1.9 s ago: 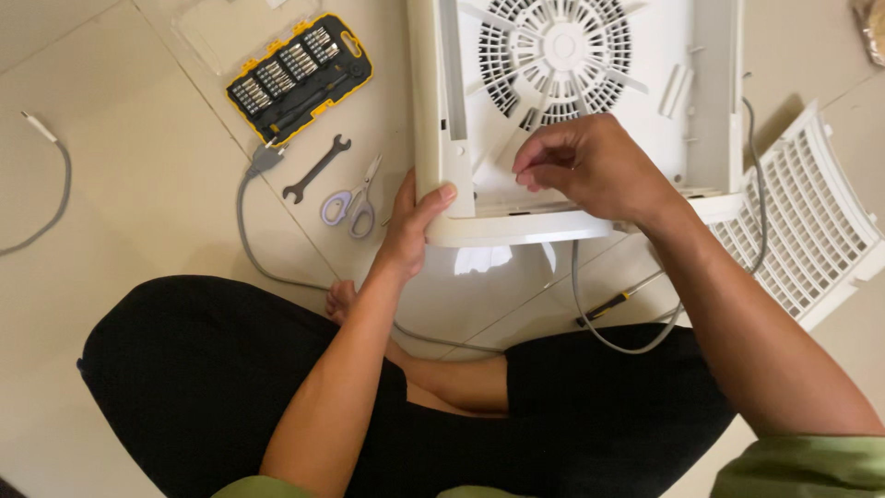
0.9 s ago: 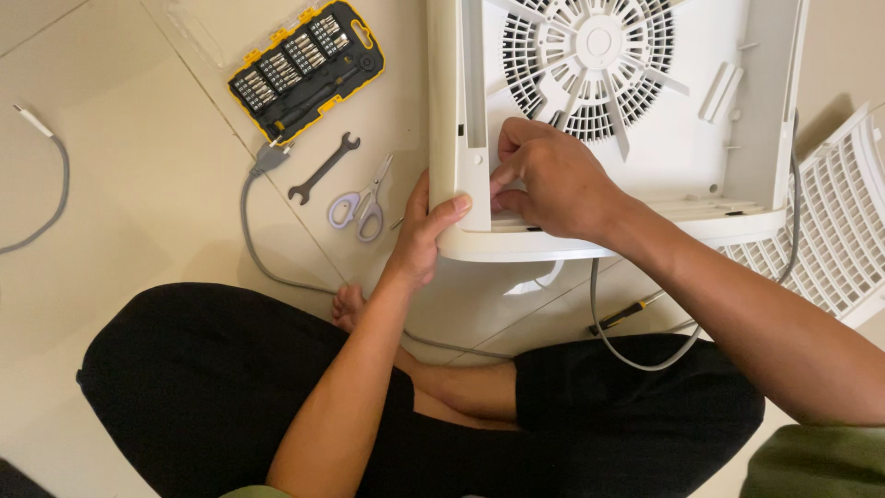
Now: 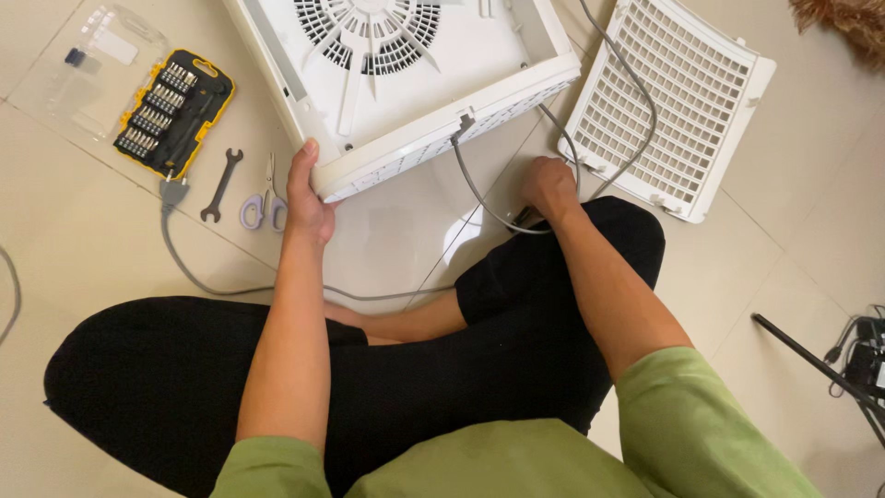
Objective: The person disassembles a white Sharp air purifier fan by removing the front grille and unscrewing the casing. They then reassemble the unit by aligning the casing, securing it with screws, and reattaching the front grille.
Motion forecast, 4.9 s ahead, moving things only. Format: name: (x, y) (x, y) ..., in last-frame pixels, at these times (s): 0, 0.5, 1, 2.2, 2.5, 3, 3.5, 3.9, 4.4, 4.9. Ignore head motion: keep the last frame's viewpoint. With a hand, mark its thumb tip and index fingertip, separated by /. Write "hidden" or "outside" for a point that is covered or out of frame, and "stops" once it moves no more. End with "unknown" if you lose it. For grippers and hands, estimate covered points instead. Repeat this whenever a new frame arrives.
white air purifier body: (387, 35) (400, 20) (417, 8) outside stops
black and yellow screwdriver: (526, 214) (487, 204) (565, 159) (499, 23) (433, 108) (362, 42) (366, 58) (357, 61) (347, 66) (329, 88)
left hand: (308, 146)/(324, 134) (337, 141)/(343, 129) (367, 133)/(355, 127) unknown
right hand: (530, 181)/(537, 180) (491, 190)/(493, 188) (546, 165)/(549, 162) (518, 30)/(516, 19) (480, 116)/(470, 96) (386, 39)/(386, 15) (383, 59)/(382, 34) (372, 67)/(373, 48) (358, 73)/(360, 55) (371, 109)/(367, 86)

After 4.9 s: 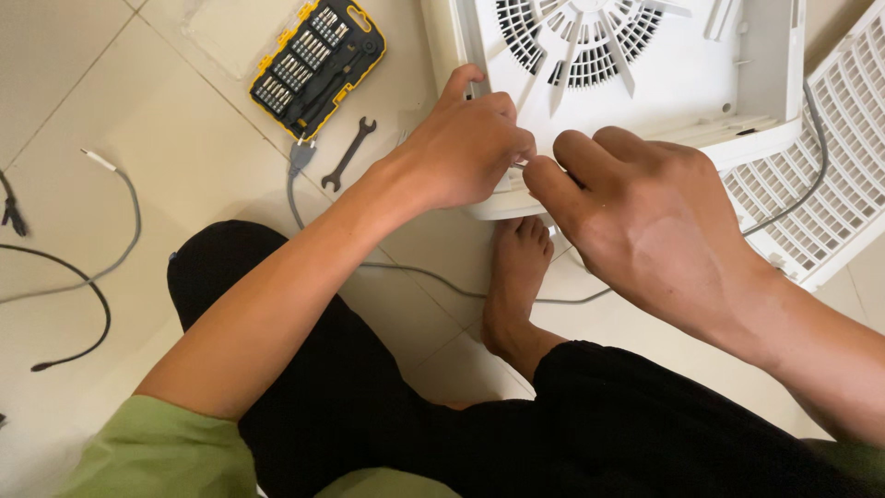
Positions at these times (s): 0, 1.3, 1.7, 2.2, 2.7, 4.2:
black and yellow screwdriver: (523, 163) (531, 181) (552, 195) (536, 200) (557, 207) hidden
left hand: (494, 152)/(519, 162) (481, 170)/(433, 109) (503, 203)/(486, 162) (511, 219)/(494, 157) (523, 221)/(525, 159) (531, 199)/(532, 152)
right hand: (560, 202)/(568, 182) (569, 225)/(583, 204) (580, 220)/(601, 206) (569, 226)/(584, 216) (591, 223)/(606, 216) (584, 218)/(589, 207)

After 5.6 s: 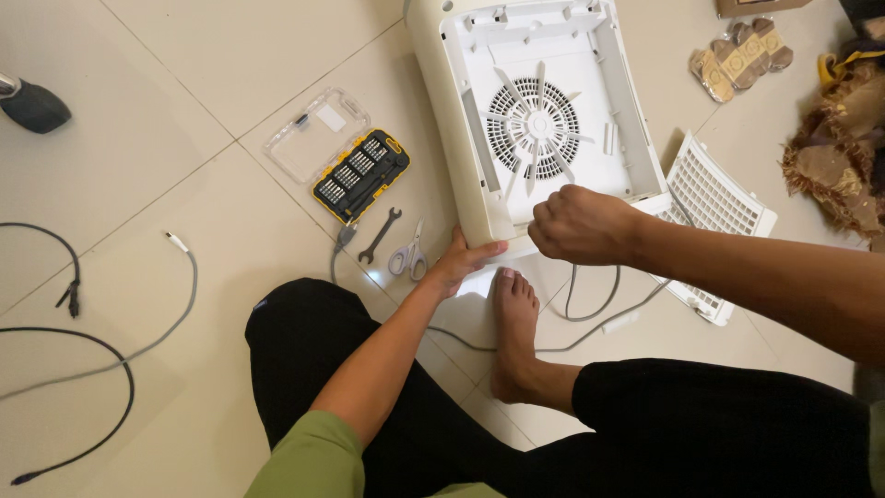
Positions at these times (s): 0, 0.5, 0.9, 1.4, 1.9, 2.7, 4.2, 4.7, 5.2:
black and yellow screwdriver: (528, 225) (530, 227) (536, 225) (537, 217) (533, 220) (539, 214) (451, 112) (409, 142) (413, 172)
left hand: (500, 246)/(481, 221) (503, 250)/(485, 227) (503, 247)/(485, 222) (500, 247)/(482, 219) (500, 246)/(480, 219) (505, 246)/(488, 222) (465, 106)/(478, 118) (418, 132)/(434, 141) (424, 165)/(440, 174)
right hand: (557, 227)/(567, 224) (560, 230)/(571, 225) (561, 228)/(568, 225) (552, 223)/(561, 218) (553, 225)/(564, 223) (557, 208)/(568, 201) (513, 77)/(505, 77) outside outside

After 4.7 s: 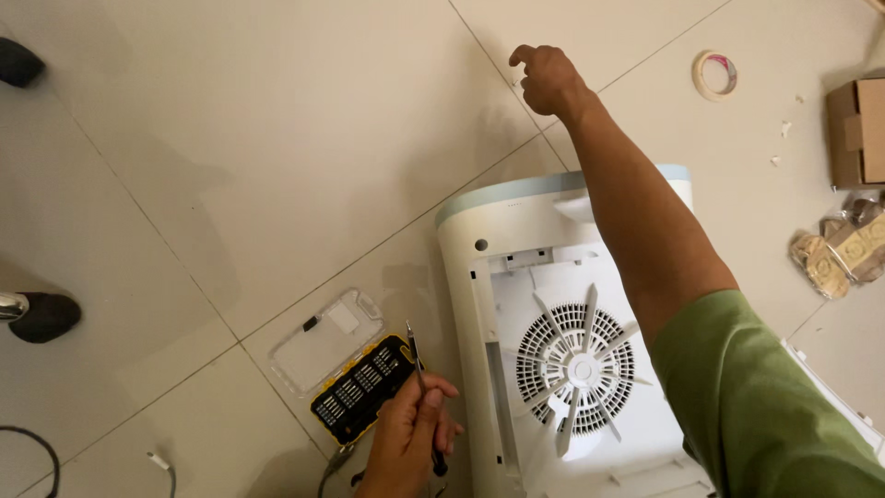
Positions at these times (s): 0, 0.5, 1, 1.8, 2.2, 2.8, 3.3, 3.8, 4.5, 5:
black and yellow screwdriver: (425, 394) (426, 402) (416, 411) (534, 447) (572, 425) (584, 431) (688, 487) outside outside outside
small metal screw: (513, 84) (523, 86) (540, 88) (676, 395) hidden hidden hidden (660, 454) stops
left hand: (437, 389)/(455, 396) (439, 404)/(455, 414) (432, 413)/(449, 418) (549, 460)/(550, 443) (584, 442)/(590, 412) (592, 443)/(602, 417) (699, 488)/(687, 463) (578, 482)/(610, 458) (594, 489)/(629, 464) (594, 489)/(629, 463)
right hand: (531, 84)/(517, 65) (523, 98)/(519, 95) (541, 97)/(537, 99) (658, 398)/(653, 392) (663, 436)/(672, 442) (648, 423)/(657, 432) outside/(687, 484) outside outside outside

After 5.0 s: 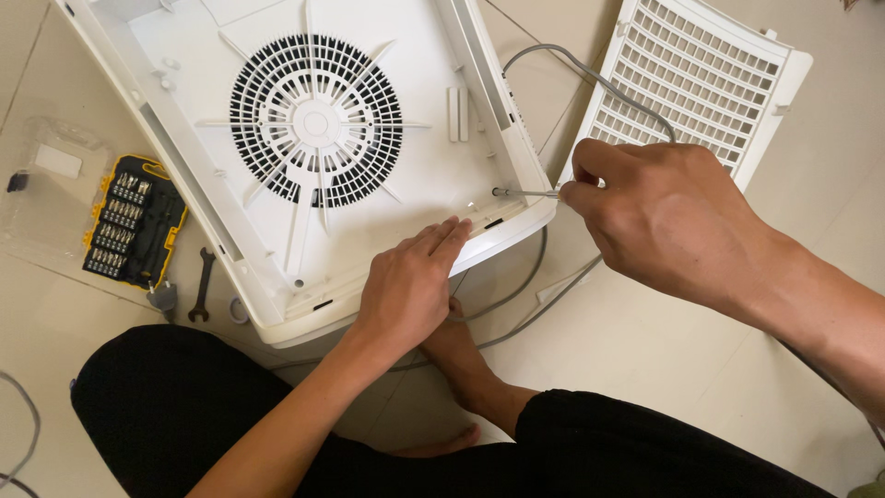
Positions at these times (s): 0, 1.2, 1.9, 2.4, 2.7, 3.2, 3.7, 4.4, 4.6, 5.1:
black and yellow screwdriver: (556, 194) (499, 197) (515, 201) (516, 204) (516, 199) stops
left hand: (433, 268)/(460, 221) (430, 264)/(458, 217) (424, 265)/(453, 217) (426, 264)/(455, 216) (428, 262)/(456, 211) (429, 261)/(458, 207) stops
right hand: (598, 204)/(582, 201) (553, 212)/(548, 201) (560, 199)/(550, 187) (550, 208)/(539, 194) (526, 196)/(533, 183) (540, 202)/(529, 180) (529, 203)/(531, 184) (532, 193)/(537, 173) (535, 193)/(556, 172) (525, 204)/(523, 174)

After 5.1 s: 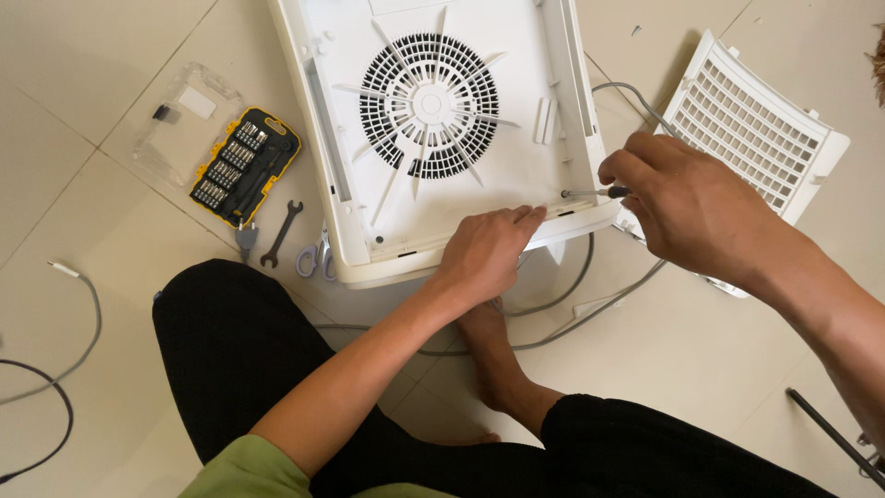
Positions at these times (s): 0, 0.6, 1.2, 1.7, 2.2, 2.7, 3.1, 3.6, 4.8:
black and yellow screwdriver: (611, 191) (613, 189) (611, 184) (613, 183) (614, 182) (627, 182) (631, 177) (667, 215) (382, 160)
small metal screw: (636, 29) (636, 29) (636, 29) (636, 29) (636, 29) (636, 29) (636, 29) (636, 29) (614, 14)
left hand: (504, 248)/(537, 204) (503, 248)/(537, 204) (503, 245)/(537, 202) (502, 247)/(539, 201) (508, 240)/(543, 196) (526, 233)/(543, 216) (529, 231)/(545, 216) (541, 255)/(558, 207) (384, 151)/(404, 152)
right hand: (613, 198)/(616, 172) (621, 195)/(623, 162) (622, 187)/(630, 180) (626, 186)/(639, 183) (664, 186)/(647, 175) (647, 191)/(658, 171) (646, 188)/(668, 176) (687, 230)/(707, 217) (609, 21)/(616, 6)

